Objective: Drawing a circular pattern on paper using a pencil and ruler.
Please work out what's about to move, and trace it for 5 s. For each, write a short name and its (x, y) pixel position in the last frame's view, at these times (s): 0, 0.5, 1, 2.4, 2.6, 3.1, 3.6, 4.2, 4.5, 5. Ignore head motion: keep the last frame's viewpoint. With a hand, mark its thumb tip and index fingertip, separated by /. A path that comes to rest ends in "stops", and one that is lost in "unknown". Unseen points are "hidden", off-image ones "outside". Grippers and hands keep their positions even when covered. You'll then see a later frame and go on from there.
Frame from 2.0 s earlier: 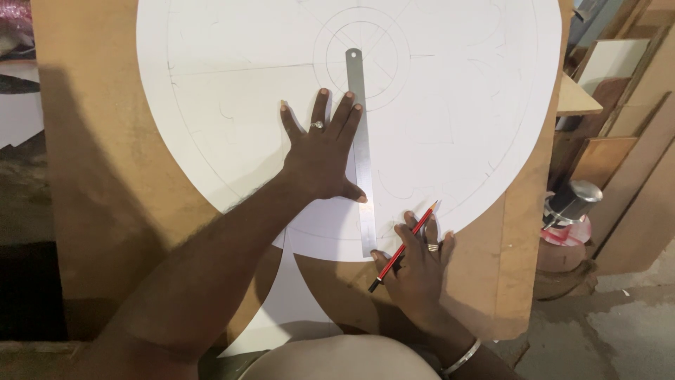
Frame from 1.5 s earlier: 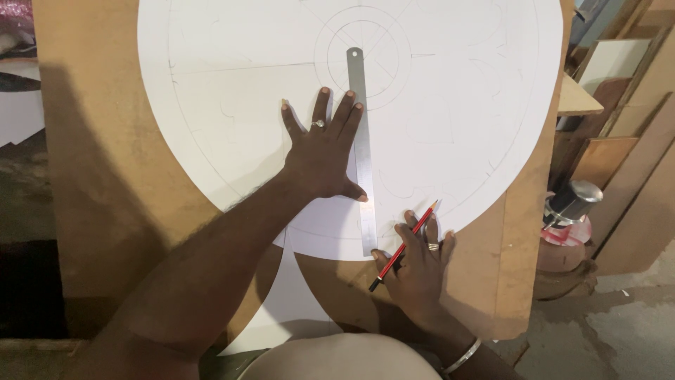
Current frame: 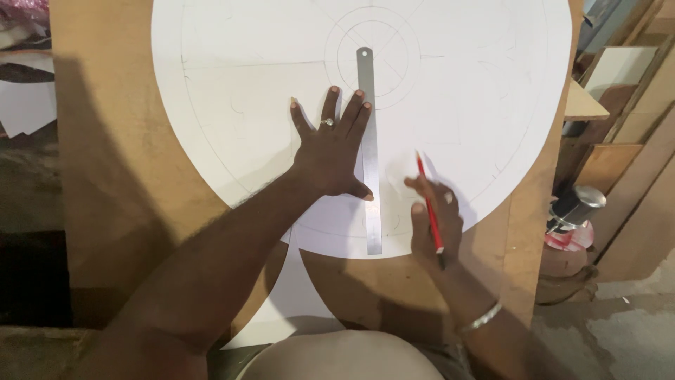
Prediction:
steel ruler: (370, 151) (371, 152) (369, 152) (346, 157) (346, 156) (331, 149) (344, 93) (366, 141) stops
red pencil: (430, 208) (405, 115) (402, 107) (549, 204) (571, 190) (521, 232) (431, 253) (454, 252) (421, 242) (418, 241)
large round white paper sheet: (371, 60) (371, 60) (371, 60) (371, 60) (379, 63) (383, 73) (379, 59) stops
left hand: (368, 201)/(363, 104) (368, 203)/(364, 106) (367, 204)/(364, 106) (346, 208)/(339, 111) (346, 209)/(339, 111) (321, 198)/(339, 100) (336, 146)/(343, 42) (372, 192)/(356, 99) stops
right hand: (415, 200)/(418, 174) (393, 108)/(393, 84) (389, 101)/(388, 78) (531, 185)/(540, 171) (558, 166)/(566, 155) (495, 220)/(506, 202) (407, 253)/(421, 234) (435, 242)/(455, 228) (393, 246)/(417, 217) (392, 247)/(416, 218)

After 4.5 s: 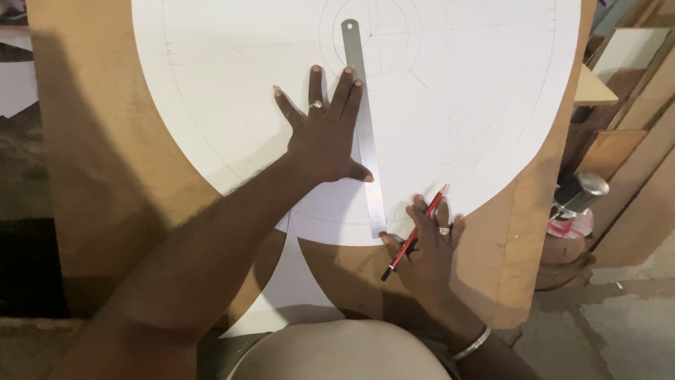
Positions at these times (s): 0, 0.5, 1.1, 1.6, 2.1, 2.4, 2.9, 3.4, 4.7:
red pencil: (415, 233) (412, 233) (413, 232) (411, 233) (411, 233) (411, 233) (411, 234) (410, 234) (438, 194)
right hand: (386, 237)/(412, 208) (386, 238)/(410, 209) (386, 237)/(410, 209) (385, 238)/(409, 210) (385, 238)/(410, 210) (385, 238)/(408, 209) (384, 238)/(409, 210) (384, 239)/(409, 211) (425, 175)/(422, 159)

